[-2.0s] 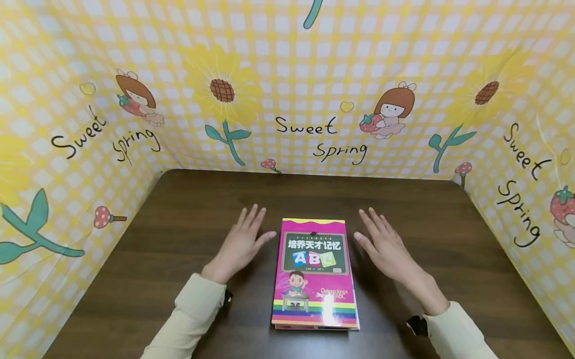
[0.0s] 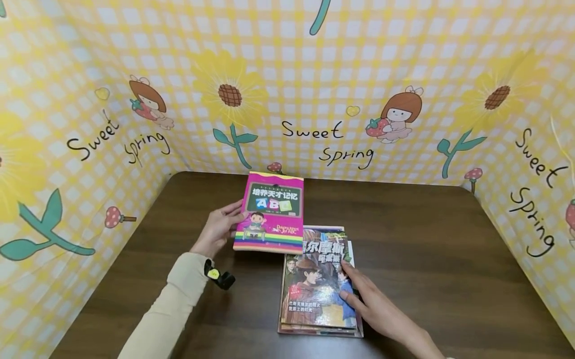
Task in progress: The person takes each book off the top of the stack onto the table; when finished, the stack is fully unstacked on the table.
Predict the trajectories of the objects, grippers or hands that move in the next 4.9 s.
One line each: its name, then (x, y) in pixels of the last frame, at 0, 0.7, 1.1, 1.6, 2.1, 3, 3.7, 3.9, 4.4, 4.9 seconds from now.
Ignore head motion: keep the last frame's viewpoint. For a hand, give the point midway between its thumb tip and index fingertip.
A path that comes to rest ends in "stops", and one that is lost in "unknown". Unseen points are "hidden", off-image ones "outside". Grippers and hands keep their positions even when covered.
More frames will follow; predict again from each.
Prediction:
pink ABC book: (271, 211) (258, 191) (256, 197) (256, 200) (256, 201) (255, 201) stops
left hand: (236, 205) (226, 187) (226, 189) (228, 193) (231, 196) (234, 198) unknown

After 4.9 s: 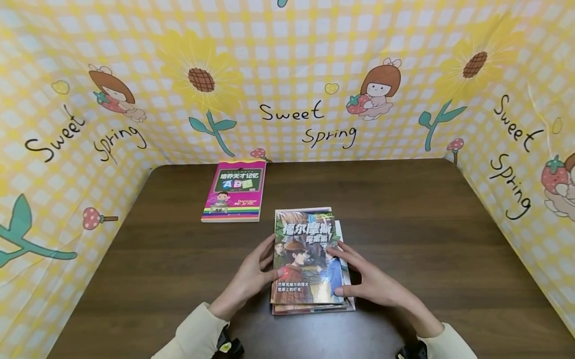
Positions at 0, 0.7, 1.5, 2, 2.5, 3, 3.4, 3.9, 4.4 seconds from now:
Sherlock Holmes book with boy in blue: (307, 256) (289, 247) (291, 176) (288, 183) stops
left hand: (270, 250) (253, 237) (256, 174) (256, 181) (261, 187) (263, 189) (266, 185) (273, 201) (280, 267)

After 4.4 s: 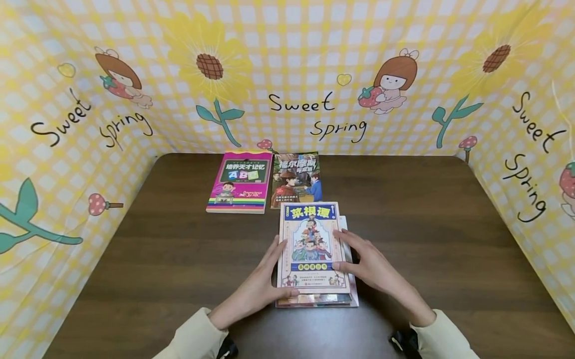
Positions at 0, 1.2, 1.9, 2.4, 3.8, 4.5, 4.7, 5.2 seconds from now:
cream book with blue and yellow title: (312, 246) (326, 241) (348, 180) (354, 173) (345, 185) stops
right hand: (323, 247) (340, 236) (359, 177) (362, 169) (356, 186) (345, 197) (330, 224) (323, 243)

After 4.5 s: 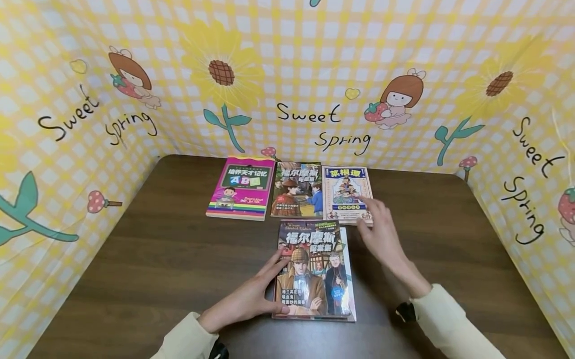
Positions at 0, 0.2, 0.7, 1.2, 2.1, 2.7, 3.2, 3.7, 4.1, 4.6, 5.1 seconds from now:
Sherlock Holmes book with man in brown coat: (311, 268) (311, 268) (313, 266) (314, 266) (324, 266) (348, 251) (392, 198) (401, 192) (401, 189) (399, 192) (396, 196)
right hand: (348, 208) (332, 234) (324, 253) (326, 254) (334, 251) (358, 231) (400, 185) (406, 179) (406, 177) (403, 182) (398, 192)

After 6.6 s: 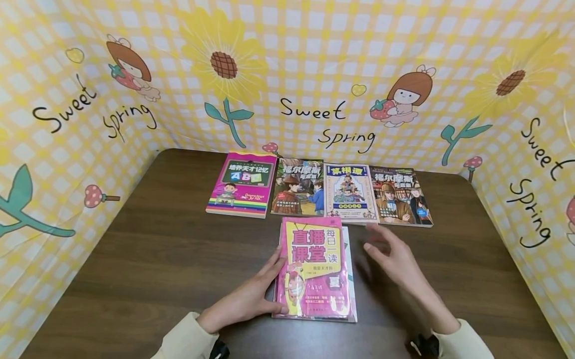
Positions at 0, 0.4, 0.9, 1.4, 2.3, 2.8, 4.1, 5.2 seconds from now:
glossy pink and yellow magazine: (313, 266) (314, 266) (313, 266) (316, 265) (323, 266) (353, 266) (391, 270) (399, 269)
right hand: (355, 233) (331, 249) (321, 255) (322, 255) (331, 254) (360, 251) (397, 263) (409, 264)

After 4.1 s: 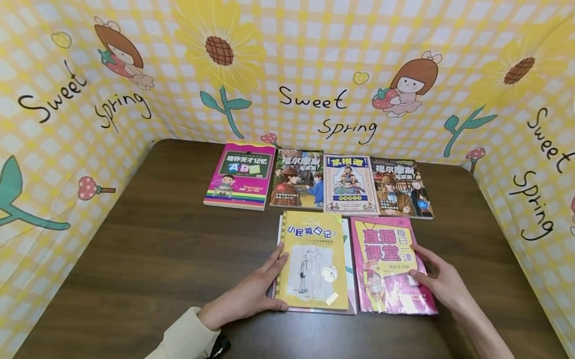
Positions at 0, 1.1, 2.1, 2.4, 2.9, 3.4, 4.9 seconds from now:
right hand: (397, 257) (409, 258) (374, 250) (348, 257) (332, 263) (329, 264) (319, 267)

